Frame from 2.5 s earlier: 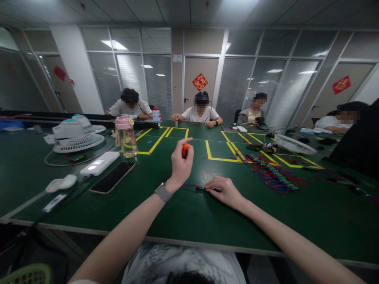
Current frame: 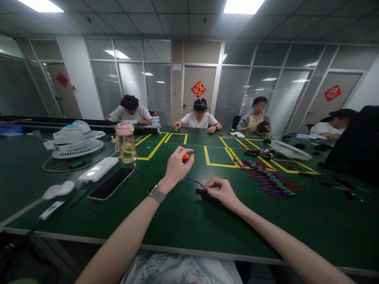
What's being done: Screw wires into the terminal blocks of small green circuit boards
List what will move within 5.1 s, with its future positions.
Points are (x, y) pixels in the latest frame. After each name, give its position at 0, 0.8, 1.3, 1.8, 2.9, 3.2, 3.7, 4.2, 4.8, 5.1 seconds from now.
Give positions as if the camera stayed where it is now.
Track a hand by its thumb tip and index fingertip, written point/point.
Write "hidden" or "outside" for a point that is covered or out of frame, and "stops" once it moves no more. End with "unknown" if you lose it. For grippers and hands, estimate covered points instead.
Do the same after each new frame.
orange and black screwdriver: (185, 159) (187, 160) (188, 160) (189, 161) (191, 163) (191, 163) (191, 164) (190, 163) (193, 166) (195, 168)
small green circuit board with wires: (203, 190) (299, 218) (300, 214) (298, 216) (292, 195) (288, 191) (281, 188) (283, 185) hidden hidden
bunch of green circuit boards with red and blue wires: (272, 180) (272, 180) (272, 180) (272, 180) (273, 179) (271, 177) (267, 175) (263, 171) stops
left hand: (193, 156)/(194, 153) (195, 158)/(196, 155) (196, 159)/(198, 156) (197, 159)/(198, 156) (198, 161)/(199, 158) (198, 161)/(200, 159) (198, 162)/(200, 159) (198, 162)/(199, 159) (200, 164)/(202, 162) (202, 166)/(204, 163)
right hand: (205, 188)/(206, 191) (304, 225)/(305, 224) (307, 221)/(309, 220) (307, 220)/(304, 221) (297, 209)/(292, 195) (293, 206)/(286, 192) (286, 201)/(281, 188) (288, 182)/(283, 183) (240, 154)/(236, 155) (231, 157)/(233, 155)

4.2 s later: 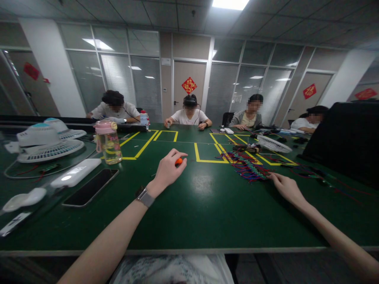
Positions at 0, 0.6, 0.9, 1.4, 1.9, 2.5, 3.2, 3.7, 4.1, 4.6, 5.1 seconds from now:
orange and black screwdriver: (178, 162) (181, 164) (183, 166) (183, 166) (183, 166) (178, 151) (186, 166) (189, 168) (192, 168) (197, 182) (193, 188)
small green circuit board with wires: hidden hidden (224, 158) (221, 159) (216, 159) (187, 175) (191, 197) stops
left hand: (186, 160)/(187, 157) (188, 162)/(190, 160) (190, 164)/(192, 161) (190, 164)/(192, 160) (190, 164)/(192, 160) (180, 151)/(182, 143) (191, 160)/(189, 155) (195, 163)/(196, 158) (201, 162)/(201, 159) (205, 166)/(204, 164) (206, 167)/(208, 161)
right hand: (271, 174)/(267, 176) (228, 150)/(225, 151) (220, 153)/(222, 151) (219, 154)/(222, 152) (215, 153)/(217, 152) (187, 177)/(181, 176) (194, 200)/(190, 196) stops

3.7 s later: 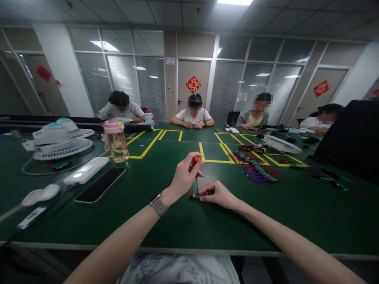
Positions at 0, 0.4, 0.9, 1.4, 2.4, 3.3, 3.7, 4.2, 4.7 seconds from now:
orange and black screwdriver: (196, 168) (199, 168) (204, 182) (200, 188) hidden hidden hidden (199, 191) (199, 190)
left hand: (202, 163)/(202, 158) (208, 162)/(208, 159) (212, 166)/(211, 164) (214, 168)/(215, 161) (219, 172)/(217, 166) (213, 169)/(215, 165) (214, 169)/(218, 163) (213, 167)/(216, 163) (210, 168)/(210, 167)

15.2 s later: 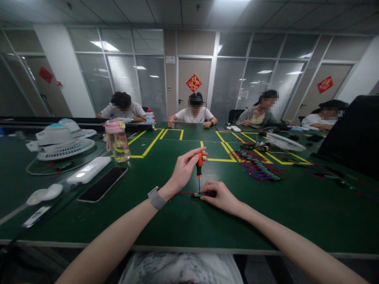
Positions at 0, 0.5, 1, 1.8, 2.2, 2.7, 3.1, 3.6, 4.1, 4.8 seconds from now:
left hand: (200, 155)/(207, 148) (203, 157)/(208, 150) (206, 160)/(209, 154) (201, 155)/(206, 147) (199, 154)/(207, 148) (200, 155)/(203, 147) (199, 154)/(206, 148) (200, 155)/(206, 147) (200, 156)/(206, 147) (206, 161)/(208, 156)

